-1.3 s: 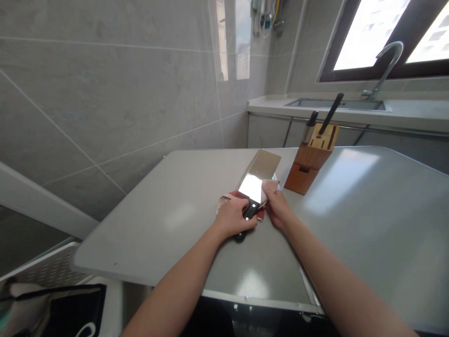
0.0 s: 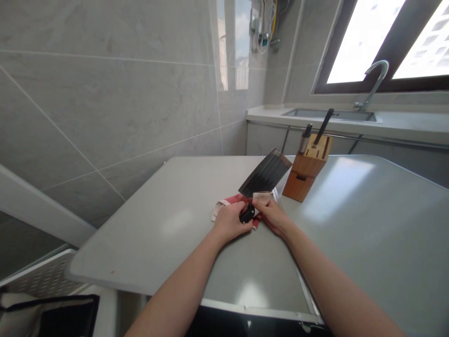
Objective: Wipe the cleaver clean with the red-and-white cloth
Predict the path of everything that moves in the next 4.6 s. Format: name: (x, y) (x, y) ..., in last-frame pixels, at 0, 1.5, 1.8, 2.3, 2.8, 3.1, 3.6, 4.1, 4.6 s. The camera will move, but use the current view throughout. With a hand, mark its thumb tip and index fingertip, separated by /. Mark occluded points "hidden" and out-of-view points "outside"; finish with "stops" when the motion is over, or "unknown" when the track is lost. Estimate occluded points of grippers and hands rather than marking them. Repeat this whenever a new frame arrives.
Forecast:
steel cleaver with black handle: (261, 181) (266, 180) (267, 180) (265, 180) (264, 179) (263, 177) (261, 176) (262, 176) (248, 171)
left hand: (253, 219)/(244, 216) (249, 217)/(243, 215) (249, 217)/(245, 214) (248, 216)/(244, 214) (248, 215)/(244, 213) (248, 214)/(243, 213) (247, 211)/(243, 211) (250, 214)/(241, 214) (249, 209)/(240, 210)
right hand: (251, 201)/(252, 203) (252, 201)/(251, 206) (252, 203)/(250, 203) (252, 202)/(251, 200) (253, 201)/(252, 200) (253, 200)/(253, 199) (253, 198)/(251, 195) (249, 205)/(243, 203) (265, 191)/(242, 196)

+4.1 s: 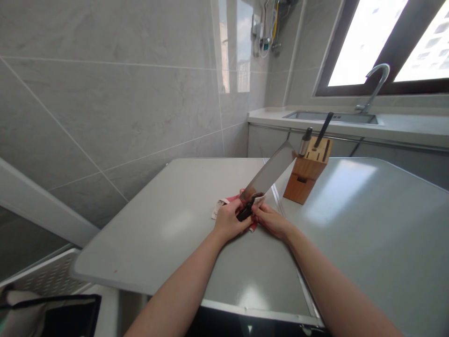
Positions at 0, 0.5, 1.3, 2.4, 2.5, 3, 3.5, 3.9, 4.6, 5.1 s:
steel cleaver with black handle: (263, 178) (249, 173) (229, 169) (238, 167) (241, 169) (256, 171) (252, 172) (252, 171) (253, 175) (253, 176)
red-and-white cloth: (253, 209) (254, 205) (250, 212) stops
left hand: (251, 216)/(242, 216) (250, 211)/(241, 212) (243, 202)/(238, 204) (248, 205)/(239, 207) (250, 206)/(240, 208) (252, 210)/(245, 209) (250, 207)/(243, 208) (250, 207)/(243, 209) (246, 207)/(244, 207) (245, 206)/(245, 207)
right hand: (250, 207)/(244, 205) (266, 194)/(243, 198) (244, 214)/(240, 202) (242, 225)/(242, 217) (241, 227)/(241, 216) (241, 225)/(240, 213) (242, 223)/(240, 214) (243, 223)/(241, 214) (244, 222)/(244, 215) (243, 221)/(245, 216)

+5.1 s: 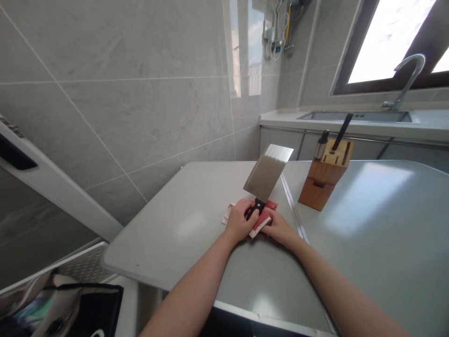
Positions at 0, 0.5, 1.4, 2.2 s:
steel cleaver with black handle: (265, 180) (263, 181) (252, 192) (251, 180)

